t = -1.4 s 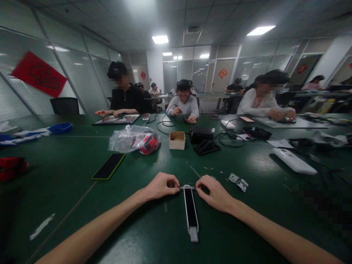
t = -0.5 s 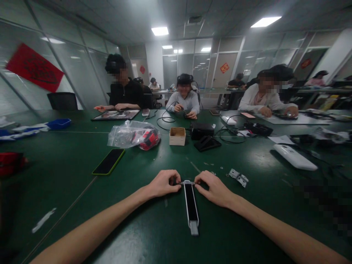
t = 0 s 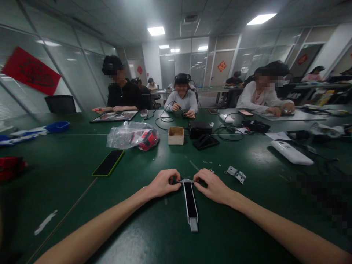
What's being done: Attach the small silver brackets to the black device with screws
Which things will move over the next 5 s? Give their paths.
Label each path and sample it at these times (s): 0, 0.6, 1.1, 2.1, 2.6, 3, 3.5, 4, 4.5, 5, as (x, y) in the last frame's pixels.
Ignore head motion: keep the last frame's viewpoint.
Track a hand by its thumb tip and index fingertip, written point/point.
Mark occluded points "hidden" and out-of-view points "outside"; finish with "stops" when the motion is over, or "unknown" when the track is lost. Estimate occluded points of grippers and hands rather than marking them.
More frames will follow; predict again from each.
right hand: (196, 183)/(194, 183) (196, 183)/(194, 183) (196, 183)/(195, 183) (195, 184)/(193, 182) (194, 184)/(193, 182) (194, 184)/(193, 182) (206, 177)/(204, 173) (231, 171)/(227, 171) (232, 171)/(226, 167) (235, 176)/(231, 167)

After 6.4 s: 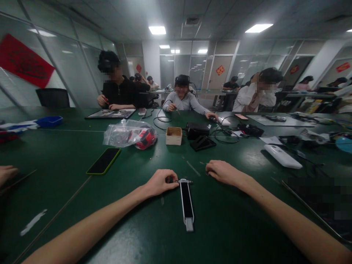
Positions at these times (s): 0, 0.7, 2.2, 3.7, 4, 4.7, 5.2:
right hand: (210, 172)/(208, 173) (208, 172)/(205, 174) (197, 179)/(193, 178) (194, 183)/(190, 180) (194, 183)/(191, 181) (196, 182)/(192, 181) (198, 180)/(192, 180)

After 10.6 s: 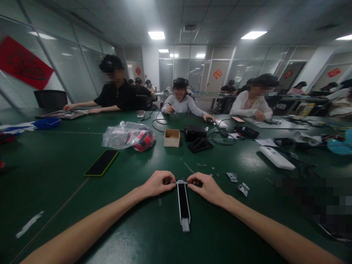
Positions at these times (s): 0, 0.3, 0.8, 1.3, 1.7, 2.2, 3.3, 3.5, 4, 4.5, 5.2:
small silver bracket: (232, 177) (232, 177) (232, 177) (231, 169) (228, 168) (201, 172) (167, 186) (168, 186) (171, 187) (173, 186) hidden
left hand: (175, 186)/(175, 185) (175, 186)/(175, 184) (176, 185)/(175, 184) (176, 185)/(175, 184) (176, 185)/(174, 185) (174, 176)/(174, 176) (168, 182)/(168, 180) (170, 183)/(170, 180) (173, 184)/(173, 181) (173, 187)/(174, 184) (173, 186)/(174, 187)
right hand: (189, 186)/(187, 183) (192, 185)/(189, 178) (236, 171)/(237, 170) (228, 168)/(232, 170) (226, 166)/(226, 166) (201, 169)/(199, 169) (190, 184)/(188, 185) (190, 184)/(188, 186) (191, 184)/(188, 186) (193, 188)/(191, 187) (241, 192)/(240, 187)

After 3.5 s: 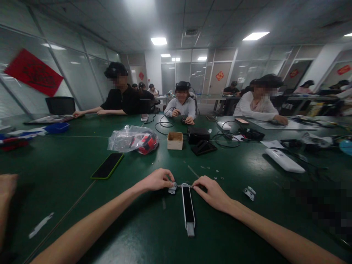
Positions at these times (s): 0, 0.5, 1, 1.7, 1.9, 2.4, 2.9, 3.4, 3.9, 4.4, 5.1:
small silver bracket: (250, 193) (250, 193) (250, 193) (245, 190) (217, 180) (201, 188) (198, 192) stops
left hand: (174, 185)/(174, 183) (177, 187)/(177, 184) (177, 190)/(178, 187) (177, 189)/(178, 190) (177, 189)/(177, 191) (177, 190)/(177, 191) (178, 190)/(177, 191) (179, 189)/(178, 190) (180, 188)/(180, 188) stops
right hand: (195, 187)/(193, 189) (195, 187)/(192, 189) (197, 191)/(195, 190) (247, 195)/(246, 190) (221, 188)/(220, 186) (200, 191)/(199, 190) (195, 196)/(195, 192) (197, 189)/(194, 187) (197, 188)/(196, 188) (202, 181)/(200, 181) (210, 179)/(208, 177)

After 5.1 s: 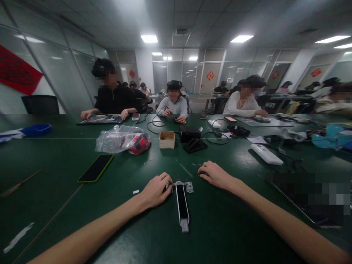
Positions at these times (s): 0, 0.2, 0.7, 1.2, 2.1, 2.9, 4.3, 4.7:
left hand: (170, 186)/(172, 186) (171, 186)/(172, 186) (171, 187)/(172, 186) (171, 187)/(172, 186) (171, 187)/(172, 186) (170, 187)/(171, 186) (177, 191)/(177, 189) (174, 188)/(176, 186)
right hand: (201, 176)/(199, 174) (200, 176)/(199, 176) (196, 181)/(195, 180) (189, 184)/(186, 183) (188, 184)/(185, 182) (216, 175)/(214, 174) (178, 188)/(180, 186) (180, 186)/(179, 185)

